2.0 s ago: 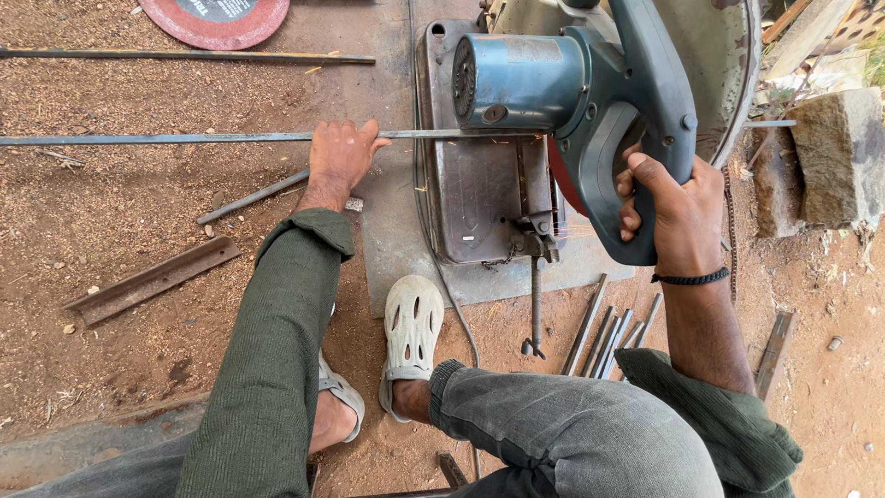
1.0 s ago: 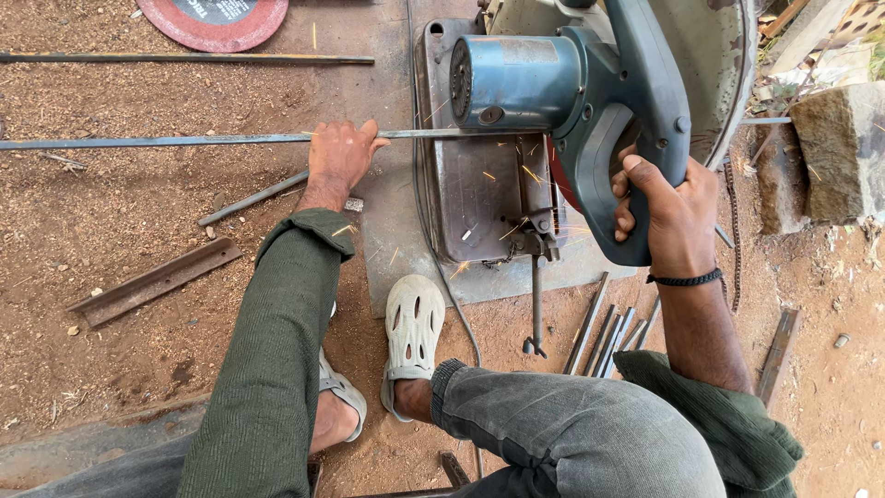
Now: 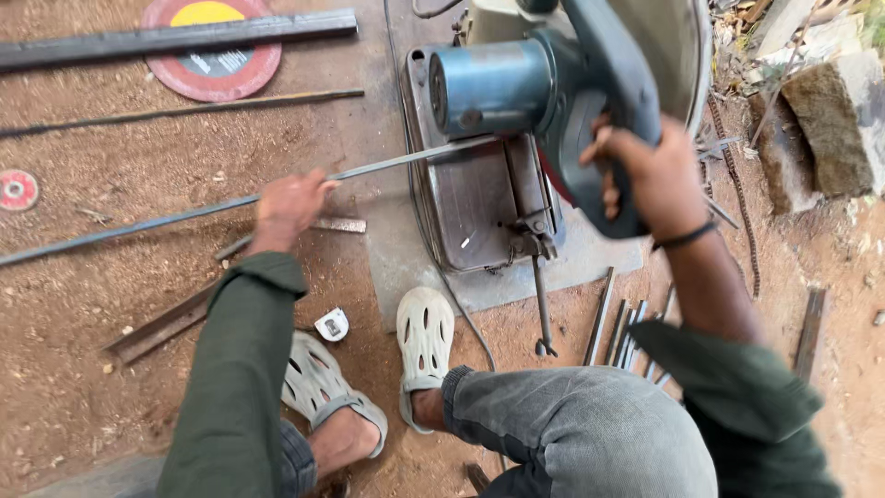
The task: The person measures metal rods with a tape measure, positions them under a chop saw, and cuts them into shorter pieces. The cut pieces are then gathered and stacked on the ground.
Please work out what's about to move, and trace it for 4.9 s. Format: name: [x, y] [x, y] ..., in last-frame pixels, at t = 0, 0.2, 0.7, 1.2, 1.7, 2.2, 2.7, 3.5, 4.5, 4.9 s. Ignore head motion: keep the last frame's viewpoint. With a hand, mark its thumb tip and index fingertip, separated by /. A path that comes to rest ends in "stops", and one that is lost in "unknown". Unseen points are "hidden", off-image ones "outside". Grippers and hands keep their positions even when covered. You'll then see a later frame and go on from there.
chop saw with blue motor and handle: [581, 89] [599, 72] [609, 78] [656, 90] [644, 65] [651, 52] [663, 81] outside outside outside
long square steel rod: [228, 205] [202, 189] [173, 189] [253, 227] [199, 172] [193, 152] [172, 136] stops
bunch of cut steel rods: hidden hidden hidden [723, 163] [723, 163] [723, 163] [723, 163] [723, 163] [684, 135] [691, 145]
left hand: [334, 184]/[319, 182] [280, 176]/[262, 176] [277, 149]/[246, 129] [574, 159]/[578, 140] [321, 174]/[305, 145] [310, 143]/[284, 106] [650, 218]/[665, 159] outside outside outside
right hand: [605, 136]/[600, 134] [626, 84]/[619, 94] [629, 88]/[624, 103] [680, 57]/[653, 102] [669, 52]/[648, 84] [672, 43]/[656, 68] [812, 123]/[768, 110] [640, 208]/[660, 166] [630, 129]/[633, 120] [620, 148]/[625, 142]

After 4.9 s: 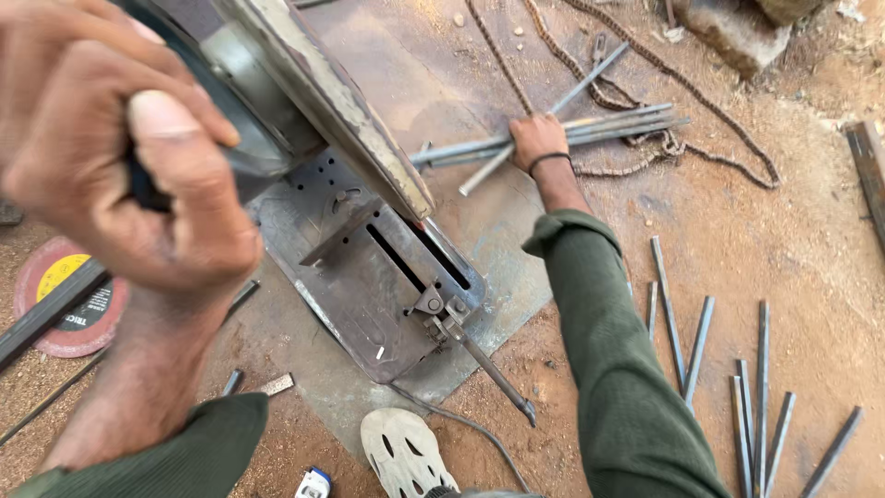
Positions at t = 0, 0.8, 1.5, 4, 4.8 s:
chop saw with blue motor and handle: [207, 104] [174, 174] [147, 231] [318, 144] [305, 147]
bunch of cut steel rods: [546, 134] [822, 159] [739, 254] [614, 443] [613, 444]
left hand: [162, 95]/[189, 130] [157, 127]/[166, 158] [147, 157]/[152, 185] [298, 160]/[306, 158] [330, 457]/[332, 422]
right hand: [511, 144]/[511, 134] [786, 105]/[803, 113] [713, 184]/[712, 204] [580, 465]/[601, 460] [585, 462]/[604, 446]

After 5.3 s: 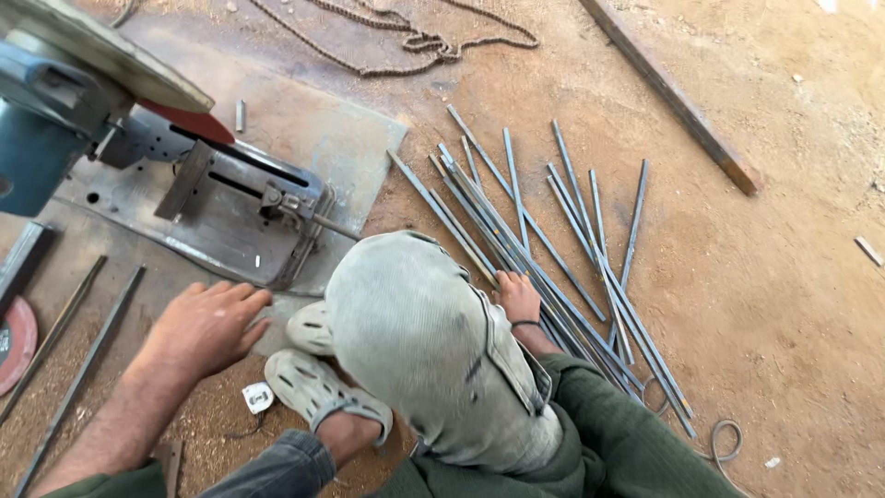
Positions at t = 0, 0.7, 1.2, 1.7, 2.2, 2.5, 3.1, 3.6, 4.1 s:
bunch of cut steel rods: [603, 270] [603, 270] [603, 270] [603, 270] [628, 268] [626, 251] [494, 256] [461, 244] [484, 251]
left hand: [266, 322]/[263, 293] [355, 278]/[358, 258] [536, 279]/[546, 240] [537, 262]/[537, 227] [538, 260]/[536, 225] [544, 258]/[537, 221] [504, 216]/[503, 217] [456, 200]/[465, 201] [465, 216]/[496, 226]
right hand: [494, 293]/[496, 278] [494, 274]/[496, 263] [579, 289]/[595, 272] [616, 270]/[651, 256] [629, 267]/[646, 255] [636, 238]/[641, 237] [581, 250]/[579, 246] [599, 248]/[607, 247] [592, 262]/[605, 260]

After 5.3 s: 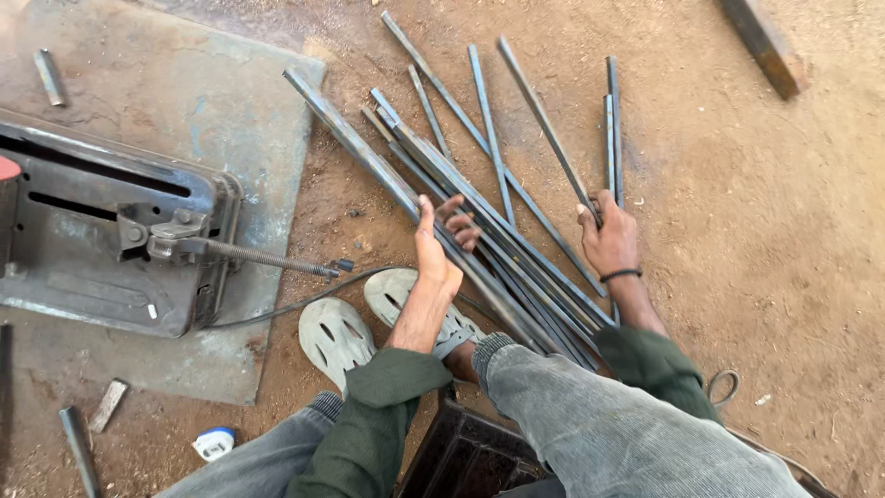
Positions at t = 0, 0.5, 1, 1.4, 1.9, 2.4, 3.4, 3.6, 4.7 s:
bunch of cut steel rods: [440, 228] [444, 236] [425, 230] [439, 234] [439, 239] [440, 241] [446, 229] [447, 225] [655, 265]
left hand: [419, 199]/[455, 206] [431, 201]/[447, 220] [410, 200]/[430, 238] [424, 199]/[443, 226] [421, 204]/[441, 231] [420, 204]/[441, 231] [435, 221]/[466, 210] [446, 217]/[466, 211] [568, 277]/[543, 223]
right hand: [580, 210]/[588, 204] [506, 249]/[506, 231] [597, 227]/[621, 226] [608, 221]/[614, 226] [547, 224]/[569, 226] [512, 183]/[526, 175] [482, 206]/[495, 202] [458, 241]/[454, 207] [666, 331]/[682, 334]

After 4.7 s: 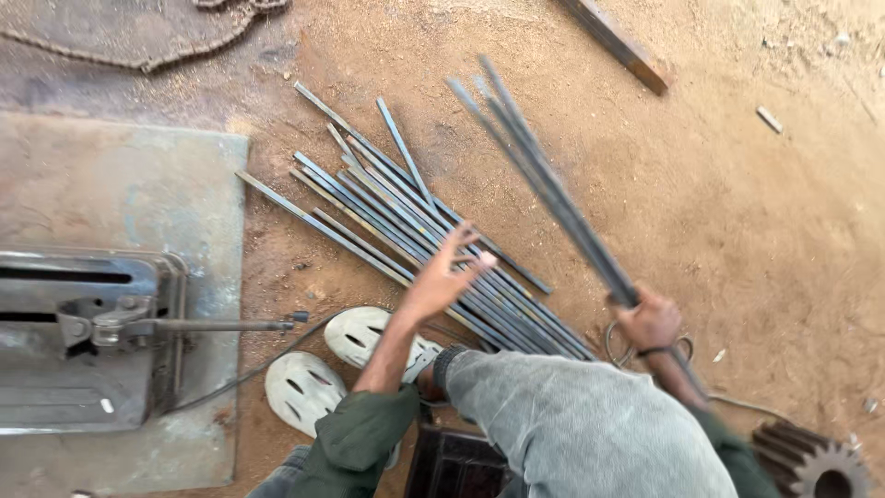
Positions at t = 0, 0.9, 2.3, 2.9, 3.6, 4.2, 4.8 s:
bunch of cut steel rods: [584, 235] [597, 202] stops
bunch of cut steel rods: [449, 246] [449, 246] [437, 225] [428, 245] [428, 263] [614, 256] [577, 212]
left hand: [490, 256]/[463, 215] [403, 237]/[396, 235] [441, 217]/[417, 220] [432, 219]/[413, 229] [405, 220]/[408, 241] [435, 234]/[413, 227] [370, 241]/[361, 244]
right hand: [608, 293]/[624, 294] [468, 265]/[491, 239] [441, 247]/[459, 226] [440, 269]/[450, 246] [524, 335]/[544, 324] [629, 298]/[648, 292] [476, 264]/[495, 249]

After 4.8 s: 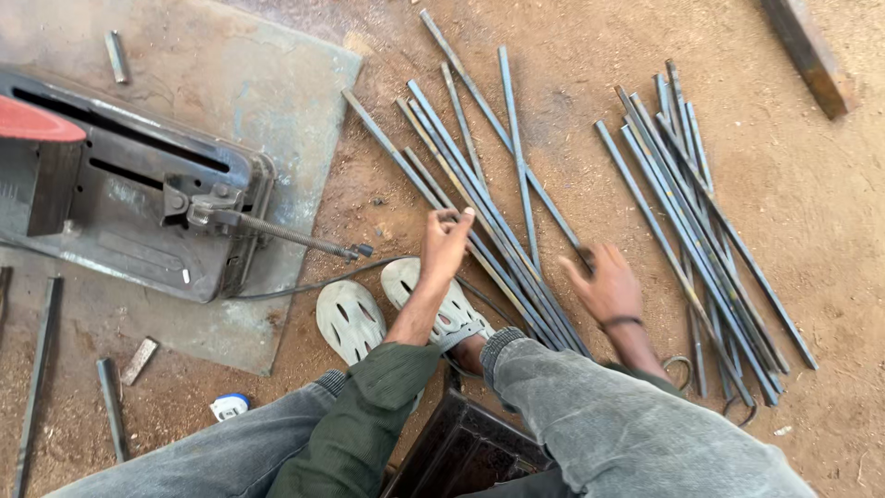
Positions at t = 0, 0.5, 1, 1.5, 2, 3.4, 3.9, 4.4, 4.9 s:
bunch of cut steel rods: [491, 235] [491, 235] [489, 222] [494, 226] [493, 222] [486, 213] [470, 230] [467, 258] [453, 229]
left hand: [472, 215]/[457, 214] [473, 221]/[459, 213] [470, 231]/[452, 235] [471, 221]/[453, 235] [471, 224]/[462, 234] [535, 225]/[527, 233] [583, 242]/[558, 269] [626, 273]/[578, 297] [568, 237]/[538, 255]
right hand: [566, 266]/[587, 256] [486, 246]/[511, 228] [492, 250]/[517, 238] [499, 254]/[520, 234] [504, 258]/[523, 237] [525, 328]/[540, 302] [576, 338]/[605, 307] [551, 268]/[574, 237] [527, 256]/[552, 232]

